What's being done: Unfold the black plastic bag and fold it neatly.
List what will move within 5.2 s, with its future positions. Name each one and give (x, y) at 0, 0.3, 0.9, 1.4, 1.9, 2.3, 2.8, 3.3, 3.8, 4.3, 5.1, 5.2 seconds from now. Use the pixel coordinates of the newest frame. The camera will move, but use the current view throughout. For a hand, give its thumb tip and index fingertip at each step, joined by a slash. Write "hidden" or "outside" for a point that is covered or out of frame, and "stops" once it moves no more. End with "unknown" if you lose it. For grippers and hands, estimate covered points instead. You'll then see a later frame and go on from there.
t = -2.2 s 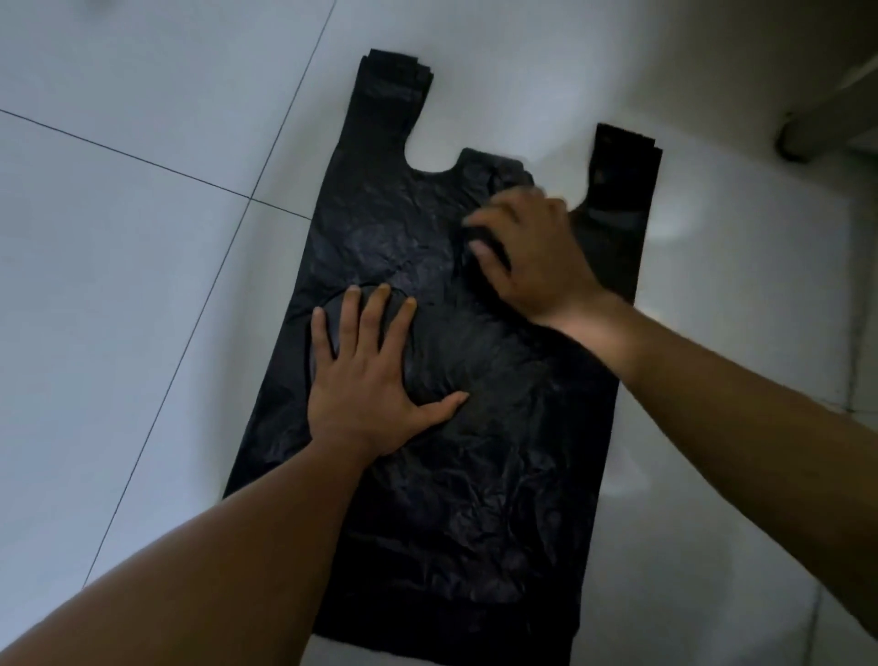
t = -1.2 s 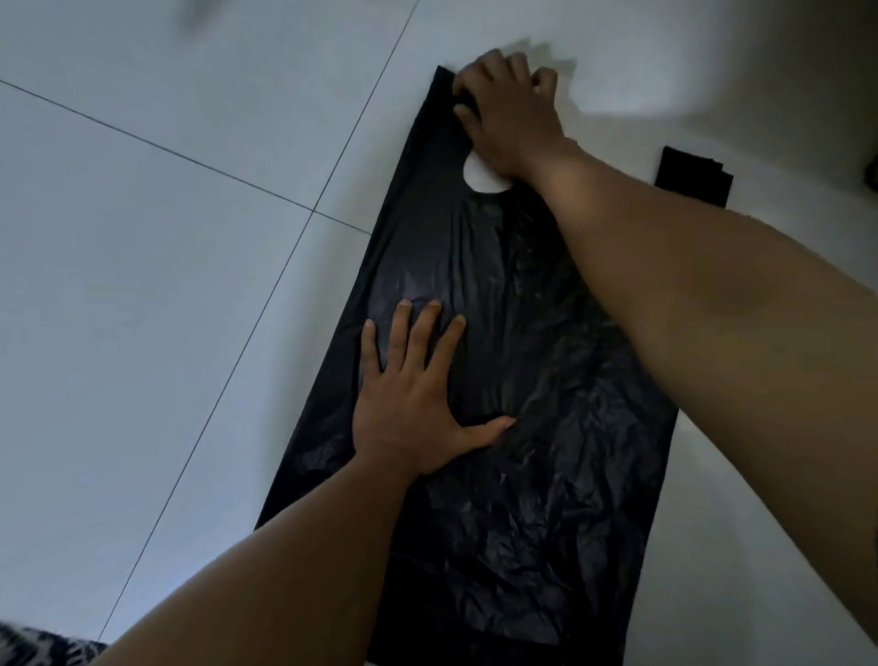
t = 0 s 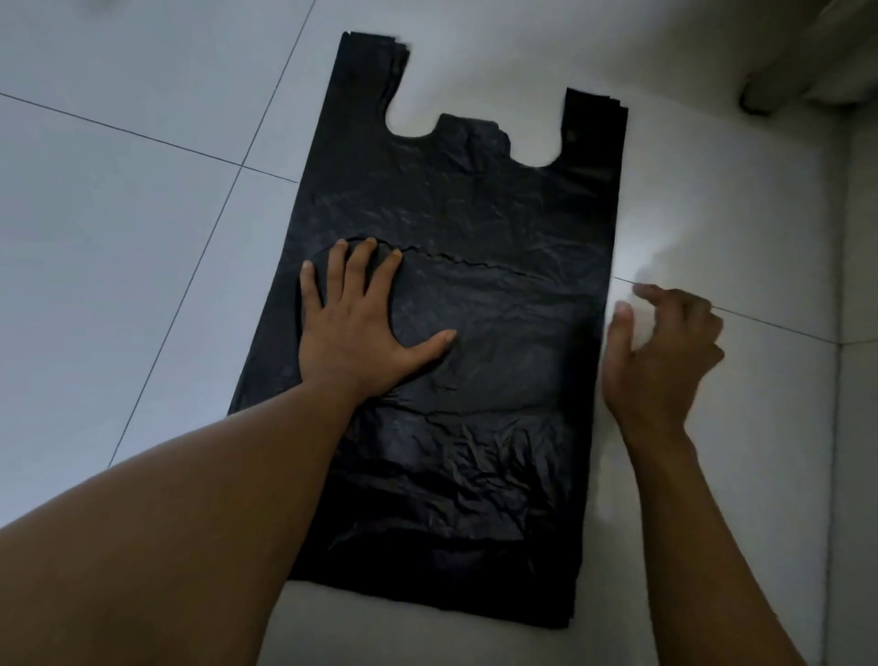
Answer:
black plastic bag: (432, 350) (437, 364) (420, 373) (435, 350) (438, 339) (437, 338) (432, 341) (430, 359) (426, 369) (428, 364) (427, 362) (427, 343)
left hand: (448, 329)/(392, 252) (427, 305)/(393, 254) (401, 204)/(359, 180) (370, 107)/(353, 89) (376, 91)/(374, 111) (357, 64)/(361, 1) (353, 65)/(361, 60) (352, 58)/(353, 47) (330, 138)/(335, 115) (351, 98)/(360, 84) (357, 130)/(366, 120) (358, 102)/(361, 106)
right hand: (625, 306)/(636, 290) (510, 348)/(502, 318) (549, 217)/(554, 231) (594, 120)/(586, 102) (583, 156)/(581, 130) (603, 144)/(606, 75) (612, 136)/(605, 122) (612, 141)/(616, 126) (604, 230)/(591, 191) (602, 177)/(593, 164) (595, 178)/(597, 179) (602, 162)/(599, 161)

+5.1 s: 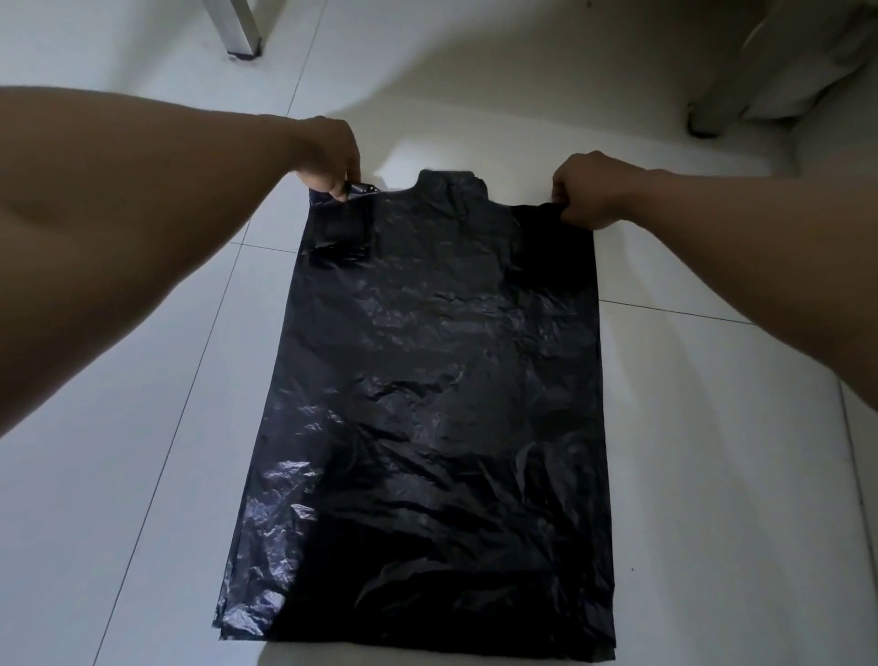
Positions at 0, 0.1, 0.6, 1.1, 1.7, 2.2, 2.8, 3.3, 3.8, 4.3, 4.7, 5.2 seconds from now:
black plastic bag: (436, 405) (433, 387) (434, 276) (429, 325) (427, 355) (429, 351) (430, 348) (431, 304) (448, 257) (453, 289) (450, 297) (451, 323)
left hand: (345, 199)/(352, 189) (344, 175)/(346, 178) (302, 51)/(322, 39) (296, 145)/(278, 135) (314, 259)/(297, 236) (326, 334)/(314, 312) (363, 215)/(386, 187) (357, 152)/(372, 141) (363, 141)/(356, 121) (352, 242)/(363, 223) (350, 310)/(354, 296) (434, 292)/(394, 284)
right hand: (570, 213)/(571, 213) (574, 198)/(570, 197) (600, 92)/(603, 93) (583, 181)/(593, 154) (558, 327)/(560, 311) (521, 363)/(538, 345) (544, 231)/(520, 191) (549, 179)/(537, 164) (572, 148)/(562, 137) (589, 228)/(570, 218) (573, 319)/(545, 304) (513, 370)/(525, 354)

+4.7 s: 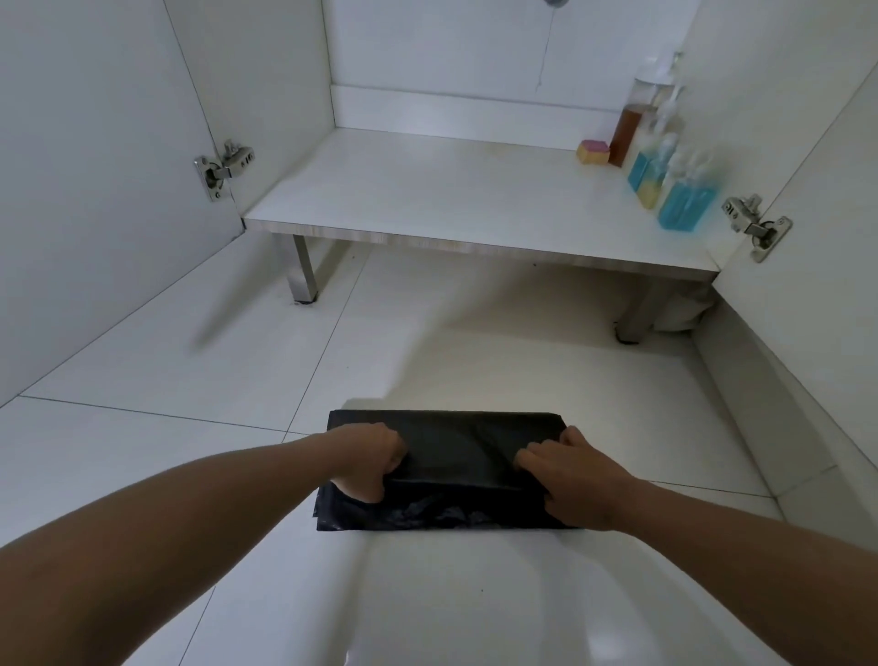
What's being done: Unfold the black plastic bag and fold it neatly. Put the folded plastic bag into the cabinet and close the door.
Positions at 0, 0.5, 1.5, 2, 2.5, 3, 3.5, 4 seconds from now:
black plastic bag: (450, 470) (452, 493) (419, 466) (370, 289) (301, 154) (293, 200) (284, 189) (290, 173)
left hand: (371, 482)/(375, 470) (438, 465)/(406, 459) (406, 455)/(411, 439) (339, 297)/(353, 279) (274, 213)/(294, 221) (286, 230)/(288, 234) (265, 215)/(258, 232) (292, 256)/(280, 211)
right hand: (549, 484)/(525, 473) (504, 531)/(513, 517) (466, 443)/(459, 484) (422, 211)/(409, 216) (345, 91)/(335, 88) (330, 186)/(339, 184) (308, 232)/(316, 215) (324, 221)/(326, 198)

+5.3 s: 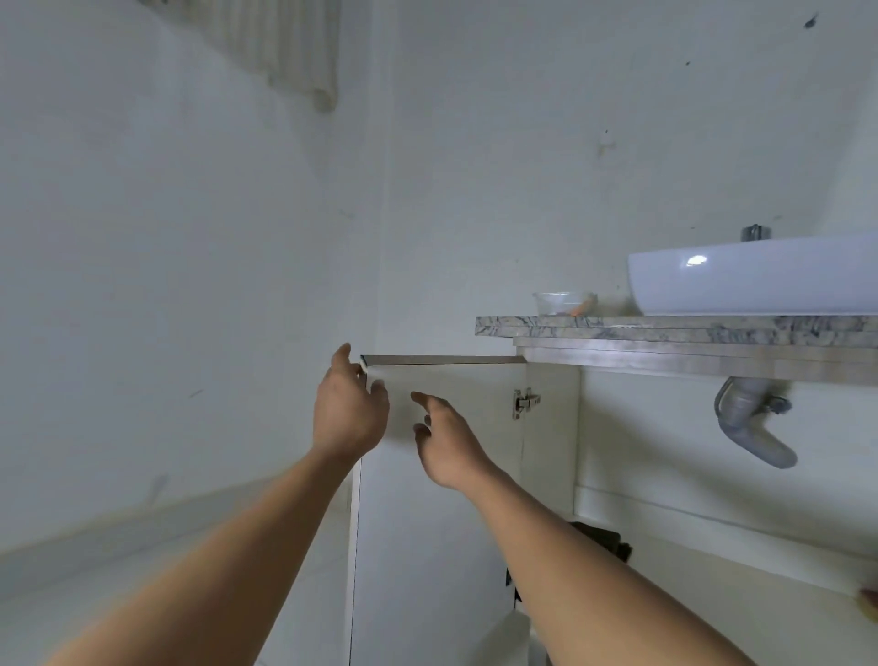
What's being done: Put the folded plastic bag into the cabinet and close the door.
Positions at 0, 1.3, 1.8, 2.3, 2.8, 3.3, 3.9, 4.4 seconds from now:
light wood cabinet door: (432, 515) (648, 529) (655, 510) (739, 508) stops
left hand: (376, 379)/(341, 342) (705, 441)/(721, 386) (688, 471)/(707, 422) (868, 508)/(846, 425) outside outside (815, 445)/(803, 416) (779, 500)/(759, 439)
right hand: (420, 423)/(415, 392) (775, 487)/(751, 435) (793, 504)/(755, 435) outside unknown

